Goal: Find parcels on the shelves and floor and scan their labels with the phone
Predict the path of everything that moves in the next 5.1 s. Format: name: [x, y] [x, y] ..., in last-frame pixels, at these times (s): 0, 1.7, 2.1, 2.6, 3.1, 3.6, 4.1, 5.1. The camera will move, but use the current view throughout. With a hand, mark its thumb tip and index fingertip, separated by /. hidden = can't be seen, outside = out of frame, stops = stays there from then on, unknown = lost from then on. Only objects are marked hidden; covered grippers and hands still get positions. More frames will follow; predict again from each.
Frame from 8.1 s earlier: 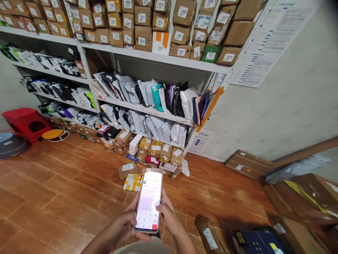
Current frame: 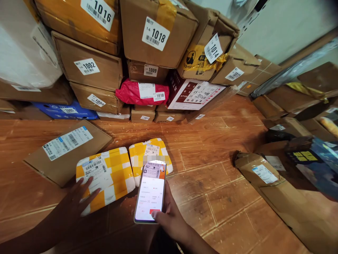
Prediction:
smartphone: [151, 192] [138, 210] [140, 208] [142, 205] [143, 204] [143, 210] [86, 227] [82, 217]
right hand: [152, 212]/[156, 177] [140, 234]/[137, 196] [142, 233]/[142, 193] [142, 229]/[143, 195] [142, 226]/[144, 193] [148, 216]/[144, 194] [100, 215]/[89, 209] [101, 191]/[79, 203]

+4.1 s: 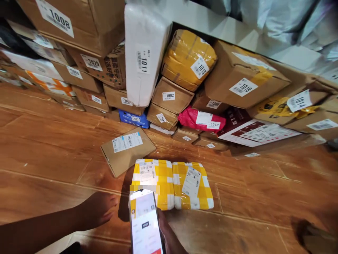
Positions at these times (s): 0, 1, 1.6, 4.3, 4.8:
smartphone: [145, 224] [147, 214] [148, 216] [95, 211] [89, 196]
left hand: [111, 212]/[113, 211] [88, 217]/[95, 215] [86, 206]/[91, 207] [45, 188]/[37, 201] [37, 195]/[30, 206]
right hand: [160, 220]/[144, 208] [166, 197]/[141, 198] [146, 247]/[150, 202] [101, 202]/[101, 196] unknown

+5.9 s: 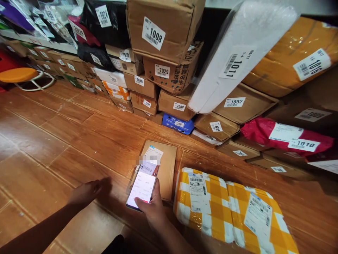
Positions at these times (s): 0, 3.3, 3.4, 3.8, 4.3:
smartphone: [143, 184] [159, 197] [160, 197] [169, 191] [171, 190]
right hand: [136, 199]/[149, 176] [161, 218]/[164, 186] [162, 217]/[165, 185] [170, 211]/[175, 178] [171, 212]/[177, 177]

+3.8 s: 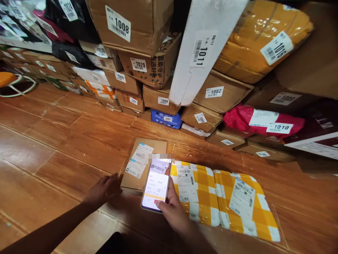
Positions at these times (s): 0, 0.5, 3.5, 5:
left hand: [117, 190]/[117, 176] [117, 186]/[129, 179] unknown

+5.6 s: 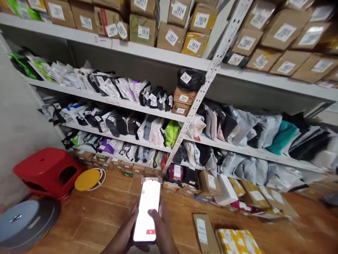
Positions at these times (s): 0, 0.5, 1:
right hand: [150, 208]/[151, 193] [153, 212]/[148, 200] [153, 211]/[149, 199]

